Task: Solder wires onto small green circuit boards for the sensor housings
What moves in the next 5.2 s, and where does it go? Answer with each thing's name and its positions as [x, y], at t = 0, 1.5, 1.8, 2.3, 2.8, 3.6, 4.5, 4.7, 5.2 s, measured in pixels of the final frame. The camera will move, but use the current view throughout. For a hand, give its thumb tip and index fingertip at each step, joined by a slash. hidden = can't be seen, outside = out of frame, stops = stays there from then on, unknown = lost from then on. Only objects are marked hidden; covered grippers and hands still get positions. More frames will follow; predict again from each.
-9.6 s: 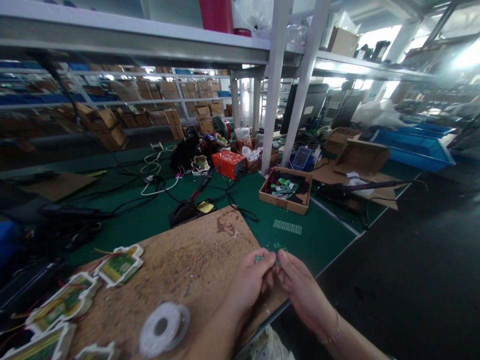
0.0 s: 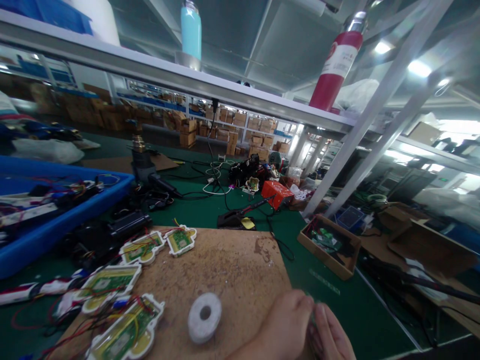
green circuit board strip: [325, 282] [325, 282] [324, 275] [294, 293] [293, 293] [302, 297] stops
left hand: [314, 294]/[309, 320] [295, 280]/[299, 291] [305, 284]/[299, 291] [314, 288]/[301, 309] [310, 285]/[300, 311] [316, 289]/[307, 322] [315, 295]/[304, 315] [314, 290]/[304, 311] [317, 294]/[310, 320]

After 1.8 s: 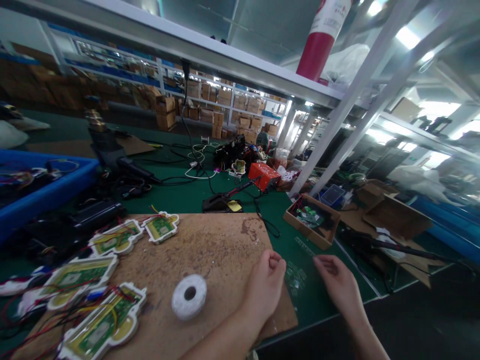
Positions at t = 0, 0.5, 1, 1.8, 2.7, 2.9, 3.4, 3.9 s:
green circuit board strip: [306, 247] [277, 266] [276, 266] [285, 269] [283, 271] [284, 269] [285, 270] hidden
left hand: [288, 257]/[283, 263] [295, 259]/[284, 278] [292, 257]/[283, 280] [297, 260]/[288, 289] [297, 265]/[287, 283] [296, 262]/[287, 279] [298, 264]/[292, 287] [299, 263]/[292, 284]
right hand: [313, 259]/[315, 260] [294, 277]/[288, 291] [293, 275]/[281, 272] [300, 276]/[292, 287] [297, 277]/[287, 284] [300, 277]/[291, 284] [296, 274]/[288, 281] [299, 276]/[292, 280]

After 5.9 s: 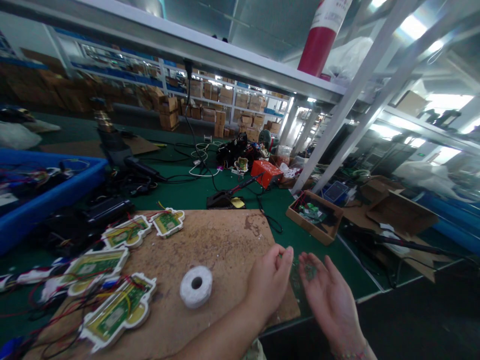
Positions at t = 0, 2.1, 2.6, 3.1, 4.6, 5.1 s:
small green circuit board: hidden hidden hidden [258, 274] [192, 291] [190, 292]
right hand: [323, 255]/[311, 256] [311, 327]/[305, 320] [292, 272]/[295, 269] [261, 275]/[261, 270] [185, 294]/[200, 295] [189, 292]/[200, 293]

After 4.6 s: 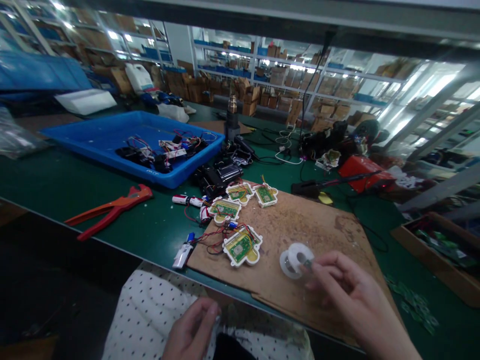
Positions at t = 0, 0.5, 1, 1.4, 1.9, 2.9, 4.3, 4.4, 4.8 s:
small green circuit board: [308, 264] [296, 263] stops
white sensor housing with circuit board and wires: [242, 246] [242, 246] [242, 246] [257, 261] [265, 264] [268, 267] [273, 281] [274, 281] [279, 278]
black and red soldering iron: [341, 181] [341, 181] [341, 181] [341, 181] [341, 181] [341, 181] [347, 182] [353, 178] [410, 251]
right hand: [312, 265]/[310, 271] [300, 263]/[302, 269] [310, 261]/[309, 254] [340, 261]/[342, 258] [344, 261]/[345, 259] [341, 260]/[343, 260] [328, 175]/[327, 183] [340, 172]/[338, 185] [398, 233]/[392, 243]

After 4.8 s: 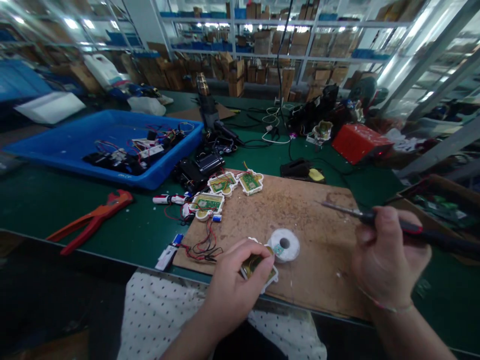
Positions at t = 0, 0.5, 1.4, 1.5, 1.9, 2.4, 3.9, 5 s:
black and red soldering iron: [397, 224] [374, 247] [355, 252] [354, 252] [348, 253] [346, 253] [346, 253] [318, 248]
right hand: [382, 208]/[378, 218] [358, 225]/[362, 250] [343, 235]/[348, 252] [341, 236]/[345, 252] [333, 236]/[338, 252] [330, 237]/[337, 253] [341, 237]/[344, 253] [283, 248]/[304, 210]

